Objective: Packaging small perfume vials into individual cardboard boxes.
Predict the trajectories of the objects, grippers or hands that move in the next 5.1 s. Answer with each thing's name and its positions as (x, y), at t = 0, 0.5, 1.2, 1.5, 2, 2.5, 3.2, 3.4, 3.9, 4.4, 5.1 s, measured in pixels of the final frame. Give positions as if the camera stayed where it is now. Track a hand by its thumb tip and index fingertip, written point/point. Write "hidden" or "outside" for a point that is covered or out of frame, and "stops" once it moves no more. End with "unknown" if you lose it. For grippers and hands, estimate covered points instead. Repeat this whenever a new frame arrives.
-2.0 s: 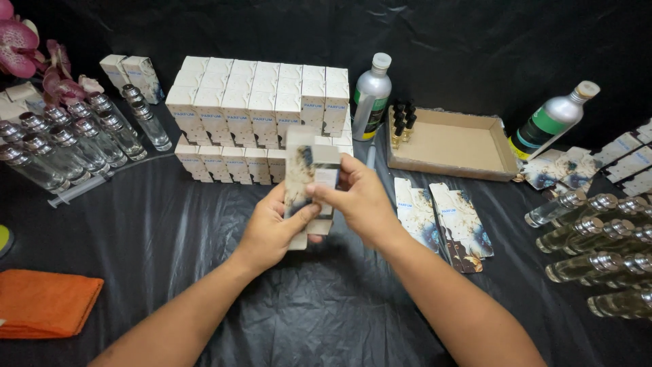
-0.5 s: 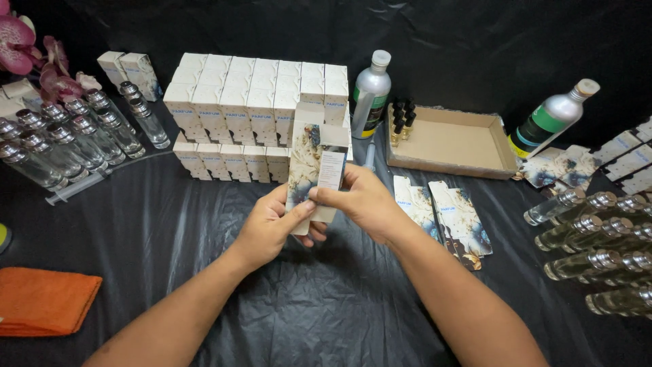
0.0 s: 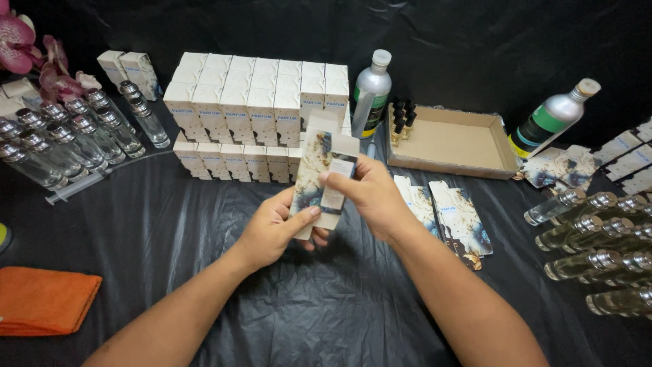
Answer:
small patterned perfume box: (325, 177) (321, 173) (319, 172) (326, 178) (329, 180) (330, 170) (333, 198) (320, 202) (325, 204) (320, 218) (329, 229)
left hand: (320, 208)/(322, 207) (316, 204)/(319, 206) (314, 204)/(316, 204) (319, 210)/(321, 210) (323, 214)/(324, 214) (322, 215)/(316, 193) (303, 193)/(307, 182) (296, 190)/(301, 180) (310, 218)/(289, 151) (322, 233)/(317, 186) (330, 239)/(324, 195)
right hand: (320, 182)/(322, 170) (312, 185)/(316, 176) (309, 193)/(312, 183) (320, 172)/(323, 163) (327, 164)/(331, 158) (343, 149)/(346, 146) (340, 195)/(333, 151) (325, 225)/(303, 186) (327, 208)/(326, 169) (332, 186)/(339, 146) (323, 176)/(323, 165)

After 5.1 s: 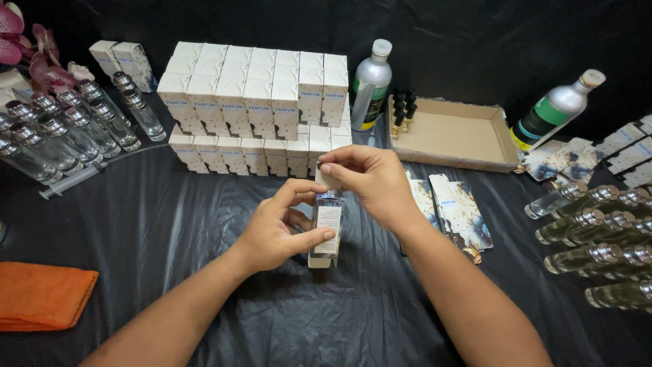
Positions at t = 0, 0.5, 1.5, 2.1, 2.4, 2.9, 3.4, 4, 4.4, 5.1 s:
left hand: (327, 233)/(322, 189) (329, 234)/(323, 188) (328, 235)/(323, 190) (325, 236)/(322, 191) (325, 235)/(322, 188) (324, 235)/(323, 190) (323, 234)/(320, 189) (321, 228)/(316, 183) (319, 227)/(310, 186) (314, 224)/(299, 179)
right hand: (320, 170)/(321, 159) (319, 167)/(321, 158) (315, 170)/(318, 158) (323, 171)/(321, 158) (322, 170)/(321, 159) (321, 170)/(321, 160) (330, 180)/(316, 169) (333, 189)/(317, 175) (332, 191)/(317, 176) (331, 199)/(316, 180)

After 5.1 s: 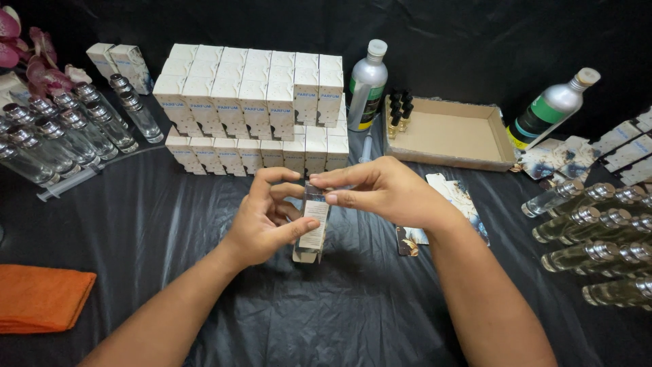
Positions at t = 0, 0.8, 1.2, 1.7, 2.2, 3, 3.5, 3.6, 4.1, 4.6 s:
small patterned perfume box: (314, 221) (298, 196) (288, 179) (301, 171) (314, 191) (316, 205) (319, 211) (320, 213) (324, 219) (319, 214)
left hand: (311, 224)/(296, 179) (301, 193)/(287, 149) (285, 185)/(263, 145) (301, 192)/(288, 154) (317, 220)/(293, 150) (318, 224)/(309, 168) (321, 227)/(313, 178) (322, 230)/(314, 183) (323, 233)/(318, 186) (322, 229)/(315, 182)
right hand: (327, 199)/(312, 180) (302, 208)/(310, 138) (311, 210)/(310, 153) (328, 166)/(338, 111) (318, 173)/(327, 142) (317, 189)/(318, 173) (323, 180)/(319, 140) (322, 174)/(314, 145) (313, 170)/(313, 159) (331, 161)/(313, 148)

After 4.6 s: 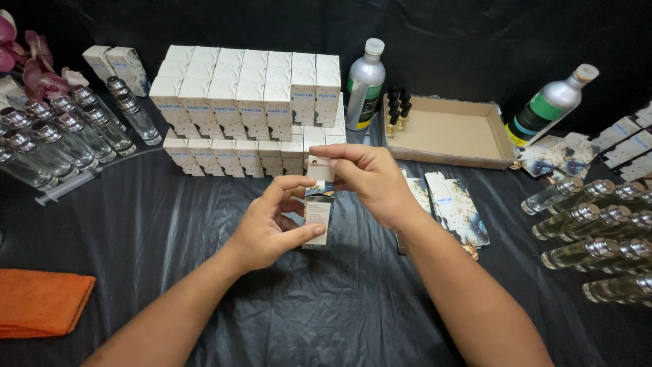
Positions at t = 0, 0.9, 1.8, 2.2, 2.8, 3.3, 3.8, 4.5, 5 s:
small patterned perfume box: (318, 214) (323, 221) (323, 222) (321, 221) (316, 213) (312, 208) (311, 206) (317, 203) (311, 197)
small perfume vial with black cap: (391, 124) (391, 124) (391, 124) (391, 124) (391, 124) (391, 124) (393, 122) (395, 120) (386, 102)
left hand: (321, 229)/(313, 182) (323, 235)/(317, 186) (323, 236)/(316, 187) (322, 235)/(316, 186) (317, 229)/(311, 171) (315, 225)/(298, 165) (307, 220)/(285, 157) (312, 222)/(292, 157) (307, 211)/(287, 153)
right hand: (329, 161)/(310, 148) (315, 167)/(313, 155) (315, 170)/(315, 158) (323, 169)/(317, 159) (313, 203)/(313, 133) (322, 183)/(317, 131) (380, 140)/(380, 112) (392, 121)/(401, 112) (399, 93)/(406, 75)

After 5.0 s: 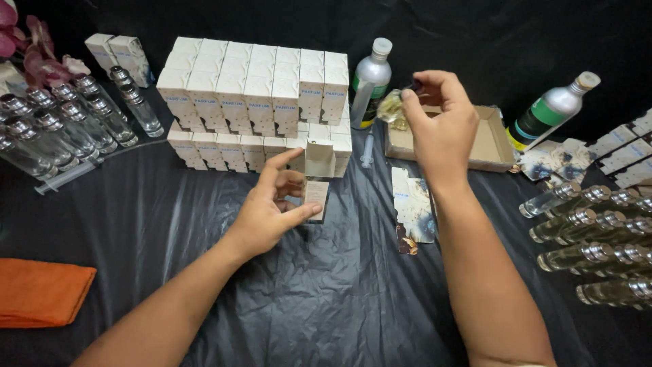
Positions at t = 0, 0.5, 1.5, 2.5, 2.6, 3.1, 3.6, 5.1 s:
small patterned perfume box: (317, 195) (319, 198) (314, 196) (317, 198) (317, 198) (313, 197) (316, 197) (309, 164)
small perfume vial with black cap: (395, 103) (327, 160) hidden hidden hidden hidden hidden hidden
left hand: (313, 208)/(294, 150) (317, 212)/(302, 154) (316, 208)/(306, 156) (318, 211)/(306, 168) (316, 210)/(300, 166) (315, 209)/(296, 161) (315, 212)/(300, 164) (300, 184)/(293, 159)
right hand: (408, 94)/(416, 76) (336, 150)/(339, 129) (312, 185)/(316, 154) (329, 157)/(320, 156) (327, 163)/(320, 160) (321, 172)/(317, 166) (326, 168)/(321, 166) (317, 178)/(322, 134)

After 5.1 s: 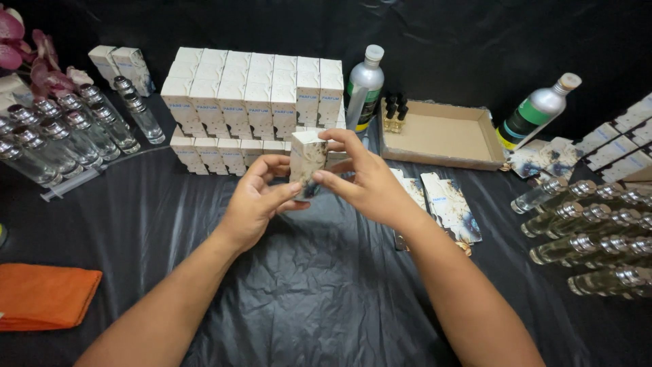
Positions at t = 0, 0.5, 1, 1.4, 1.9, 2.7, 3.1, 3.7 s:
small patterned perfume box: (308, 164) (314, 121) (309, 118) stops
left hand: (299, 184)/(292, 161) (280, 172)/(268, 142) (176, 128)/(155, 113) (188, 126)/(155, 98) (192, 128)/(167, 105) (197, 129)/(169, 106) (196, 128)/(169, 106) (204, 137)/(200, 133)
right hand: (316, 177)/(320, 135) (312, 142)/(326, 107) (310, 138)/(323, 107) (315, 136)/(329, 108) (313, 136)/(326, 106) (313, 135)/(324, 107) (313, 136)/(324, 107) (387, 155)/(400, 153)

